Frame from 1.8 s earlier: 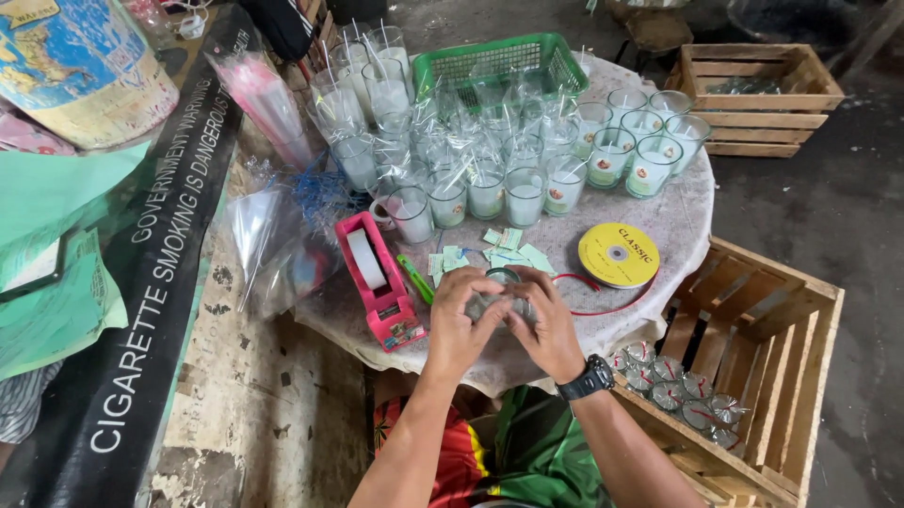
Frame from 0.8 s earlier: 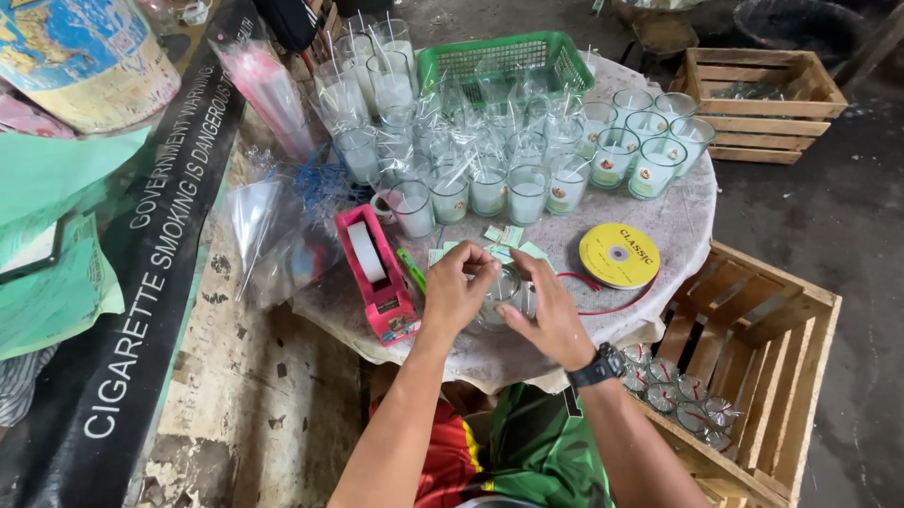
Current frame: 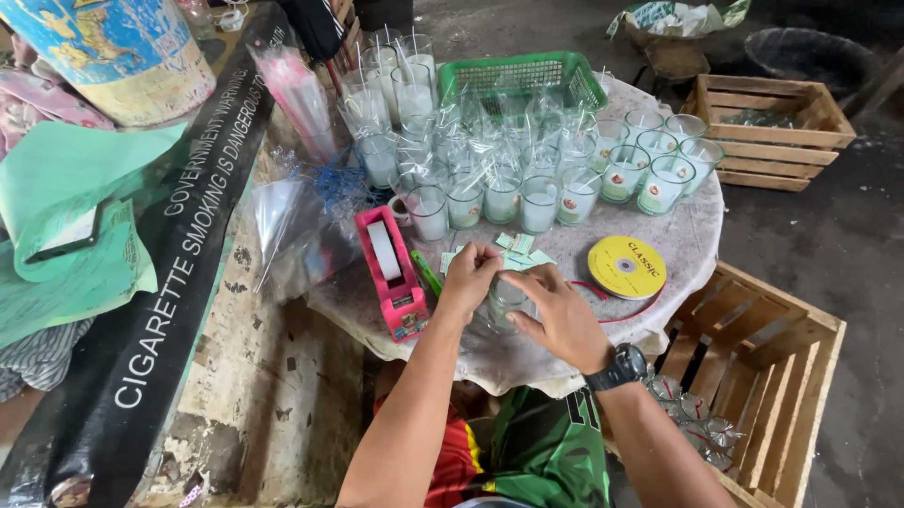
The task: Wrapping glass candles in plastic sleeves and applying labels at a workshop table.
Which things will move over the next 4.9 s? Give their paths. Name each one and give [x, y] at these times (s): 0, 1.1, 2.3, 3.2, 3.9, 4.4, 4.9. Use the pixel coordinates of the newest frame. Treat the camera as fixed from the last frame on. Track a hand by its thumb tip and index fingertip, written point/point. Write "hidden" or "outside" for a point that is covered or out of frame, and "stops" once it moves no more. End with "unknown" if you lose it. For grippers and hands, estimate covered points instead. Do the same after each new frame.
glass candle in clear plastic sleeve: [506, 299] [510, 295] [559, 301] [592, 217] [600, 215] stops
glass candle with picture label: [698, 164] [698, 164] [698, 164] [698, 164] [698, 164] [716, 169] [614, 257]
yellow spool of red ribbon: [626, 267] [626, 267] [626, 267] [634, 257] [596, 275] stops
left hand: [494, 260]/[494, 259] [514, 301]/[492, 257] [574, 338]/[548, 281] [584, 238]/[621, 185] [626, 217]/[653, 166] [585, 330]/[586, 271] [303, 265]/[304, 263]
right hand: [512, 313]/[505, 278] [510, 317]/[512, 270] [596, 284]/[586, 275] [616, 281]/[625, 255] [659, 246]/[665, 224] [711, 182]/[734, 180] [609, 295]/[629, 276]

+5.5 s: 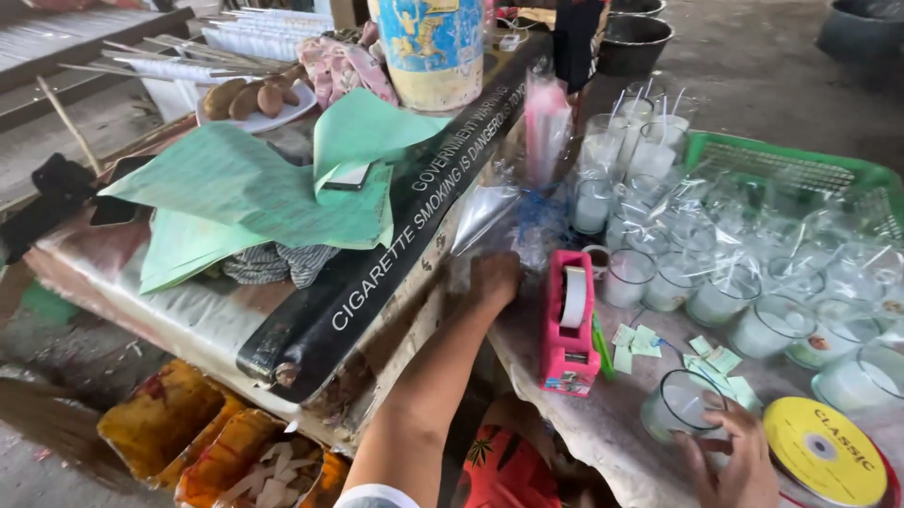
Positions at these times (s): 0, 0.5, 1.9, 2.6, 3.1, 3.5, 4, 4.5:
glass candle with picture label: [678, 406] [685, 414] [675, 402] [675, 402] [675, 402] [663, 447] outside outside
clear plastic wrapping sheet: hidden hidden [660, 275] [641, 507] [606, 416] [600, 461] [620, 497] [602, 479]
left hand: [509, 274]/[514, 273] [510, 261]/[510, 260] [634, 258]/[632, 267] [591, 368]/[625, 415] [538, 407]/[553, 427] [555, 429]/[570, 441] [570, 427]/[576, 423] [530, 418]/[538, 409]
right hand: [680, 439]/[706, 417] [688, 449]/[712, 423] [751, 459]/[794, 426] outside [749, 477]/[761, 444] [646, 460]/[681, 418] outside outside/[651, 501]

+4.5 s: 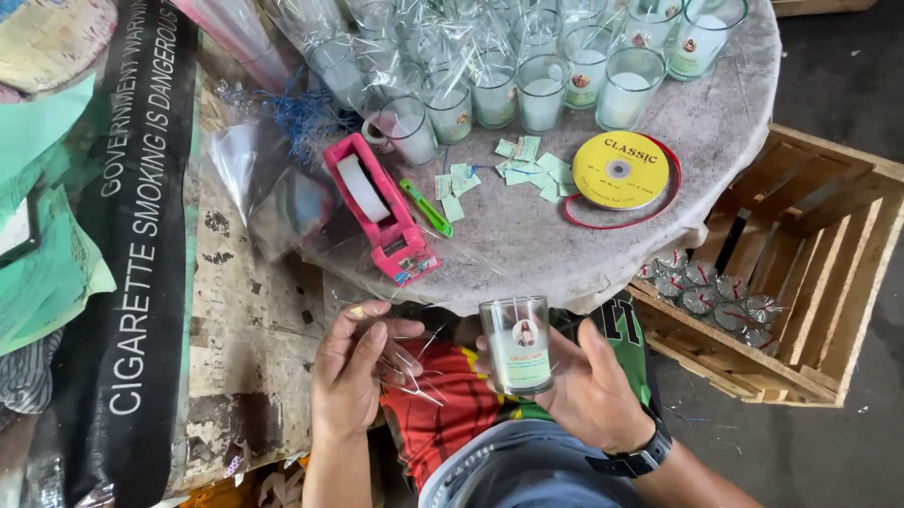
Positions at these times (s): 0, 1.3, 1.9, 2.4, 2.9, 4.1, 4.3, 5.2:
glass candle with picture label: [517, 344] [538, 341] [677, 305] [676, 290] [680, 270] [522, 342] [516, 356] [520, 384]
clear plastic wrapping sheet: [459, 332] [443, 328] [598, 291] [658, 277] [670, 252] [509, 320] [505, 341] [502, 363]
left hand: [377, 328]/[384, 312] [343, 302]/[355, 303] [351, 242]/[378, 237] [358, 221]/[341, 210] [363, 232]/[373, 239] [364, 289]/[363, 290] [397, 332]/[403, 330] [532, 383]/[521, 372]
right hand: [582, 324]/[501, 319] [562, 366]/[537, 300] [697, 350]/[637, 264] [718, 331]/[651, 261] [715, 309]/[652, 260] [539, 369]/[500, 319] [540, 376]/[512, 314] [529, 406]/[504, 327]

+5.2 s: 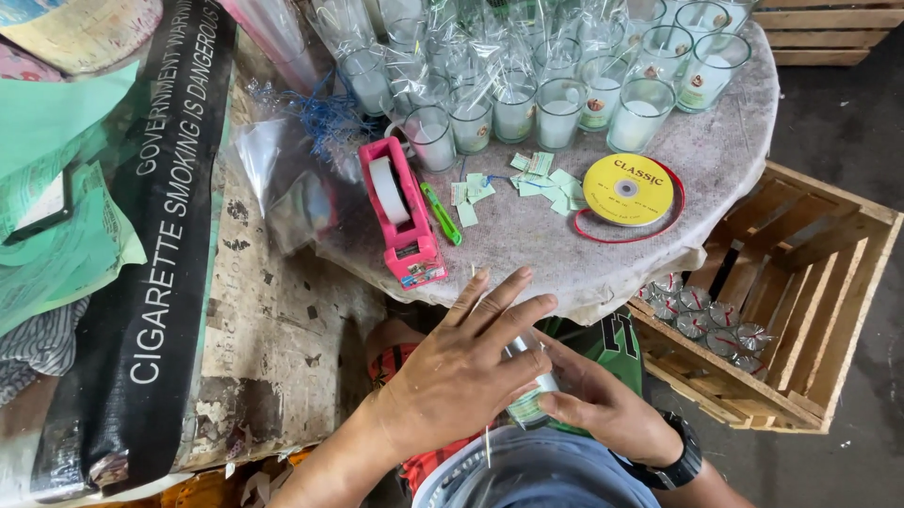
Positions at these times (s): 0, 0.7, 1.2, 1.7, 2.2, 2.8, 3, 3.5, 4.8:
glass candle with picture label: [528, 381] [529, 361] [589, 350] [588, 354] [590, 367] [577, 374] [564, 367] [548, 367] [569, 342]
clear plastic wrapping sheet: [516, 356] [516, 342] [553, 329] [501, 306] [523, 324] [549, 316] [551, 323] [558, 322] [567, 294]
left hand: [544, 375]/[535, 363] [472, 382]/[471, 291] [492, 372]/[515, 364] [403, 286]/[411, 296] [434, 281]/[438, 287] [477, 285]/[475, 300] [492, 292]/[486, 302] [506, 295]/[501, 297] [555, 362]/[524, 361]
right hand: [541, 396]/[516, 325] [556, 395]/[540, 317] [635, 381]/[565, 307] [630, 355]/[567, 297] [626, 365]/[563, 323] [622, 368]/[547, 325] [622, 359]/[537, 325] [601, 362]/[533, 323] [606, 335]/[555, 306]

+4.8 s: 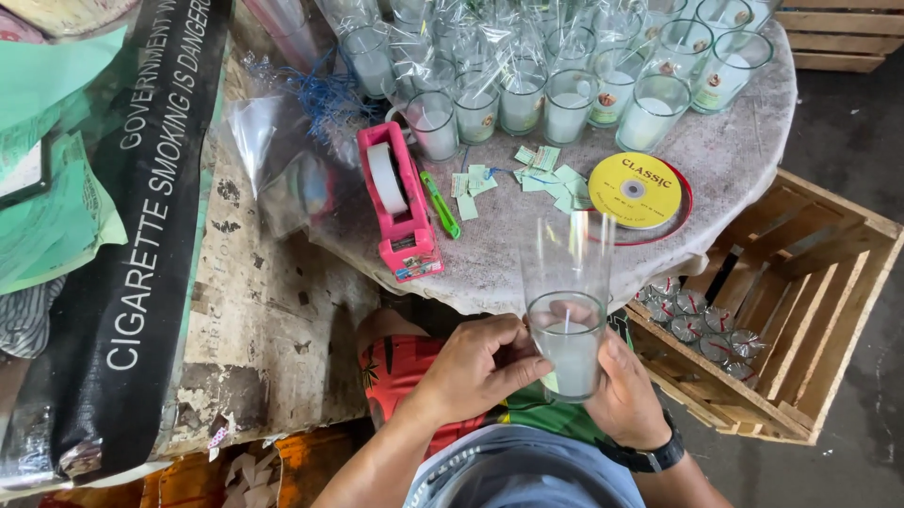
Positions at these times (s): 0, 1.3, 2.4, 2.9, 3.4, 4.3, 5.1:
glass candle with picture label: [568, 346] [459, 291] [520, 326] [551, 342] [566, 342] [537, 233] [536, 236]
clear plastic wrapping sheet: [568, 296] [476, 253] [537, 275] [558, 290] [565, 288] [537, 214] [539, 220]
left hand: [552, 367]/[520, 363] [409, 270]/[405, 274] [511, 331]/[464, 330] [496, 323]/[452, 313] [506, 335]/[478, 295] [521, 294]/[504, 274] [414, 253]/[421, 253]
right hand: [607, 342]/[554, 307] [461, 288]/[443, 265] [530, 339]/[512, 270] [567, 351]/[511, 288] [583, 352]/[553, 291] [531, 250]/[518, 197] [431, 260]/[426, 223]

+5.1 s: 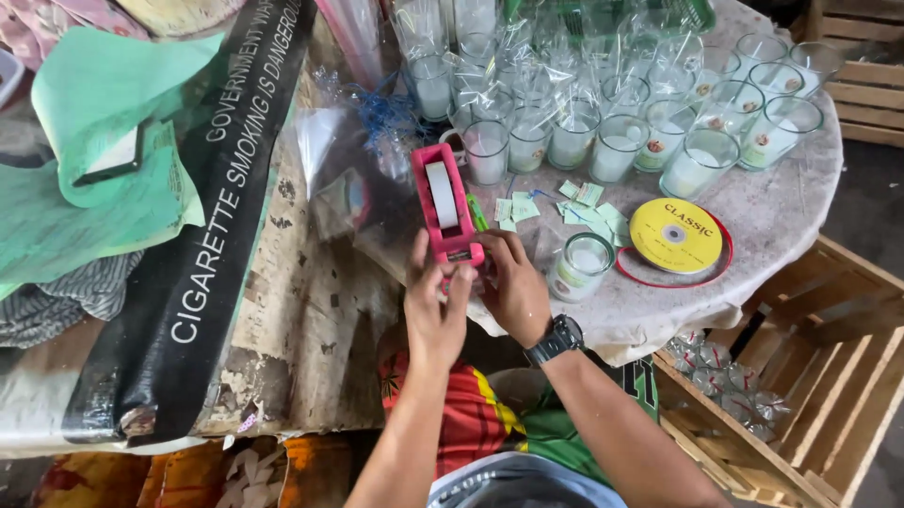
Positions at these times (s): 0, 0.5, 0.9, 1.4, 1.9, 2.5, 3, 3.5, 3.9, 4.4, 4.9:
glass candle with picture label: [579, 267] [579, 267] [586, 259] [589, 257] [594, 253] [593, 255] [596, 259] [597, 263] [592, 269] [582, 269] [593, 275]
clear plastic wrapping sheet: [583, 253] [583, 253] [583, 268] [585, 271] [591, 266] [592, 266] [593, 268] [596, 271] [588, 279] [576, 278] [588, 284]
left hand: [465, 267]/[469, 268] [429, 297]/[429, 300] [546, 288]/[551, 294] [558, 280]/[567, 285] [586, 265]/[602, 264] [608, 262]/[607, 251] [610, 239]/[607, 241] [607, 225]/[601, 227] [608, 227]/[596, 231] [596, 227]/[589, 235] [564, 232]/[567, 233]
right hand: [473, 277]/[474, 241] [496, 295]/[497, 255] [572, 275]/[630, 220] [588, 279]/[599, 218] [586, 302]/[612, 218] [589, 274]/[606, 221] [586, 277]/[600, 224] [587, 281]/[604, 237] [585, 281]/[610, 244] [584, 281]/[612, 246] [581, 291]/[585, 233]

